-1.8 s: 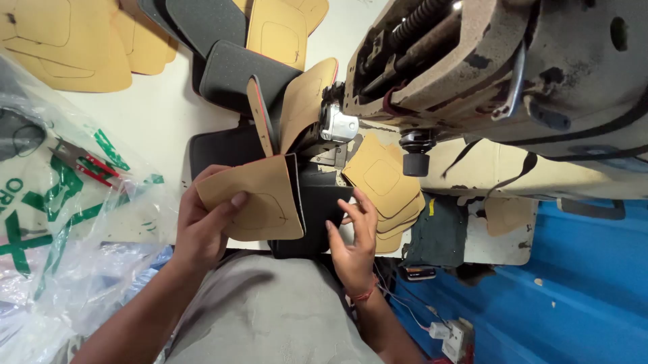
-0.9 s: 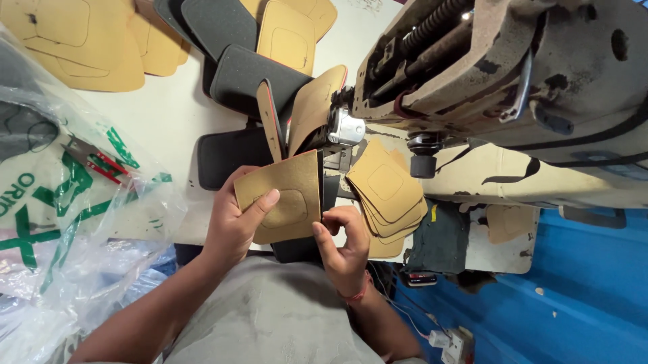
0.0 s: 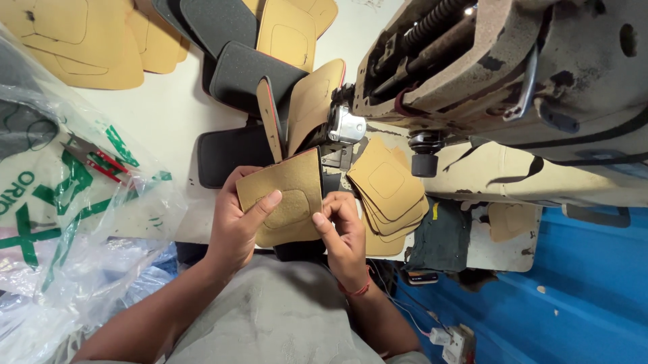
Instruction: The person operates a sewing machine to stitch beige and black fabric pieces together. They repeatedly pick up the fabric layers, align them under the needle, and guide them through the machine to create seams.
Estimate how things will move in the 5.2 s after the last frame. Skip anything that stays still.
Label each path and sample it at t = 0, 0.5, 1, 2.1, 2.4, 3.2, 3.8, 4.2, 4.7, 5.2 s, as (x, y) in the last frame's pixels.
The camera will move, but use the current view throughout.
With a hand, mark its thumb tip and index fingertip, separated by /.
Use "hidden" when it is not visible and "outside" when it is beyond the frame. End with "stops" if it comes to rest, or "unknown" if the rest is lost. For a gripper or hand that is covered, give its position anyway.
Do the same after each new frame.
beige and black fabric pouch: (282, 199) (282, 204) (283, 206) (292, 189) (291, 187) (297, 175) (294, 168) (295, 165) (297, 133) (299, 95)
left hand: (276, 195)/(268, 180) (274, 200)/(264, 191) (268, 199)/(260, 195) (282, 178)/(278, 155) (284, 172)/(280, 144) (288, 156)/(284, 131) (282, 171)/(281, 135) (278, 185)/(285, 175) (286, 155)/(294, 151) (295, 115)/(299, 104)
right hand: (317, 217)/(322, 221) (317, 221)/(317, 226) (318, 225)/(318, 228) (327, 202)/(321, 204) (328, 202)/(322, 198) (523, 205)/(559, 205) (322, 217)/(318, 214) (325, 217)/(314, 215) (329, 186)/(317, 193) (313, 199)/(306, 200)

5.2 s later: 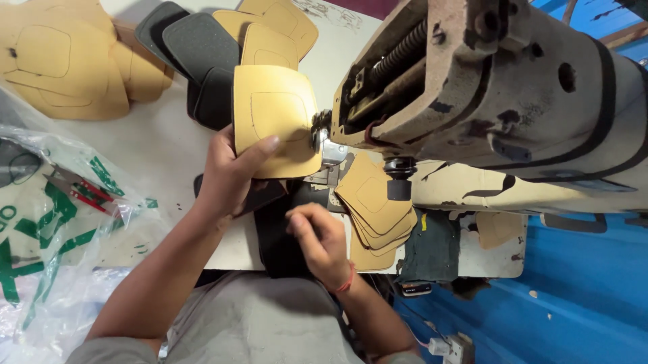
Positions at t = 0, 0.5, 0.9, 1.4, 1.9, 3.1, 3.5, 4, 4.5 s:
beige and black fabric pouch: (276, 119) (260, 125) (259, 155) (259, 143) (259, 130) (270, 166) (272, 170) (276, 151) (278, 116)
left hand: (273, 139)/(278, 127) (263, 145)/(267, 144) (286, 178)/(284, 175) (294, 157)/(285, 133) (256, 145)/(281, 155) (245, 213)/(218, 190) (252, 183)/(240, 147) (268, 188)/(254, 146) (275, 150)/(259, 106)
right hand: (296, 218)/(290, 219) (289, 231)/(287, 227) (288, 231)/(287, 227) (283, 228)/(283, 225) (283, 228)/(284, 225) (319, 229)/(307, 220) (302, 212)/(298, 211) (312, 194)/(303, 203) (482, 218)/(502, 218)

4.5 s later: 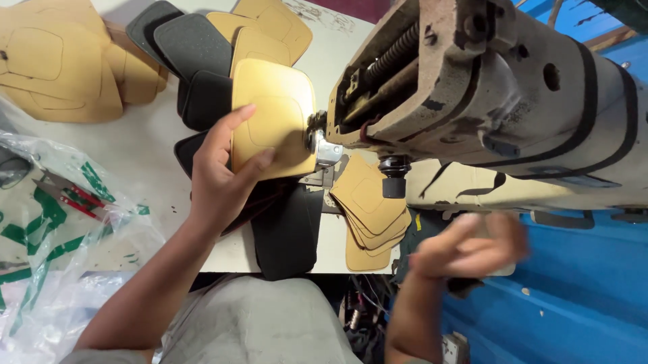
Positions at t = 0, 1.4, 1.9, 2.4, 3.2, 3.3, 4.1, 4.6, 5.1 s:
beige fabric piece with red backing: (369, 195) (369, 195) (364, 192) (364, 198) (395, 227) (405, 277) (275, 233) (271, 215) (269, 197)
black fabric piece: (288, 229) (289, 234) (300, 256) (313, 277) (281, 229) (280, 228) hidden hidden hidden
left hand: (270, 153)/(254, 109) (287, 238)/(280, 188) (294, 269)/(302, 236) (301, 285)/(301, 279) (271, 220)/(272, 200) (270, 214)/(275, 195) (263, 223)/(275, 202) (260, 207)/(270, 191) (260, 180)/(266, 165)
right hand: (473, 218)/(492, 217) (358, 204)/(383, 179) (358, 207)/(375, 187) (358, 208)/(369, 198) (413, 239)/(410, 215) (423, 276)/(395, 257) (302, 245)/(308, 233) (313, 226)/(312, 223) (331, 209)/(328, 205)

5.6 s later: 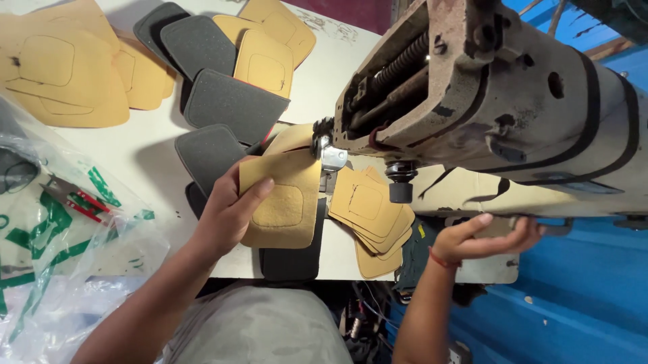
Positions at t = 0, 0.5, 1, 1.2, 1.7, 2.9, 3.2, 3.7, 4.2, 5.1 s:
beige fabric piece with red backing: (279, 200) (281, 192) (280, 193) (280, 187) (282, 150) (263, 148) (263, 159) (266, 140) (263, 148) (278, 171)
left hand: (269, 182)/(276, 165) (264, 172)/(268, 155) (268, 209)/(270, 187) (269, 213)/(276, 183) (277, 169)/(280, 158) (271, 172)/(277, 164) (285, 180)/(287, 177) (285, 164)/(287, 165) (266, 177)/(278, 178) (322, 302)/(328, 284)
right hand: (493, 218)/(527, 216) (317, 229)/(307, 220) (310, 238)/(305, 240) (315, 231)/(317, 245) (319, 198)/(303, 207) (290, 242)/(288, 237) (289, 240)/(286, 235) (290, 239)/(289, 234) (290, 238)/(289, 233) (319, 227)/(305, 228)

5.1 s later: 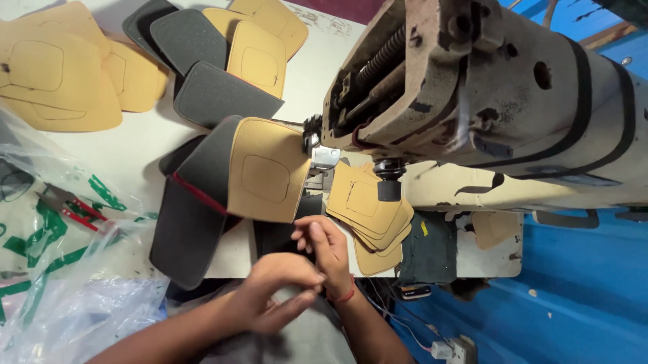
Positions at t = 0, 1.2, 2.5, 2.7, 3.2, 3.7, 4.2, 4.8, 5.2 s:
beige fabric piece with red backing: (267, 170) (272, 151) (273, 93) (285, 117) stops
beige fabric piece with red backing: (363, 200) (363, 200) (363, 200) (363, 200) (357, 199) (368, 216) (287, 230) (280, 230) (279, 229)
black fabric piece: (278, 238) (278, 238) (278, 238) (278, 238) (295, 229) (296, 245) (281, 188) hidden hidden
left hand: (310, 300)/(315, 281) (268, 182)/(245, 145) (274, 128)/(265, 99) (283, 198)/(287, 185) (285, 236)/(285, 211) (288, 242)/(289, 233) (257, 220)/(275, 201) stops
right hand: (310, 225)/(297, 226) (312, 201)/(302, 210) (471, 203)/(483, 203) (374, 207)/(391, 185) (368, 205)/(377, 196) (385, 214)/(376, 208) (309, 247)/(310, 234) (307, 248)/(319, 226) (304, 250)/(317, 228)

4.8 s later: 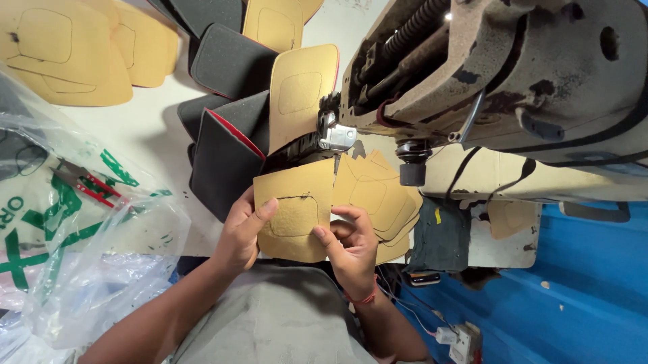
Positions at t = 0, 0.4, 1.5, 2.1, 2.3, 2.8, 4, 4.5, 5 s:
beige fabric piece with red backing: (294, 212) (293, 212) (280, 178) (283, 177) (278, 177) (278, 172) (283, 93) (271, 123) (270, 142)
left hand: (273, 202)/(285, 184) (271, 201)/(285, 182) (262, 165)/(276, 148) (263, 163)/(276, 144) (270, 205)/(272, 175) (270, 204)/(279, 182) (275, 112)/(284, 93) (264, 140)/(273, 127) (288, 166)/(289, 165)
right hand: (320, 231)/(333, 209) (317, 234)/(331, 212) (541, 203)/(578, 198) (346, 223)/(342, 200) (314, 227)/(304, 222) (317, 223)/(300, 222) (295, 227)/(291, 224) (291, 231)/(289, 223) (287, 230)/(288, 221)

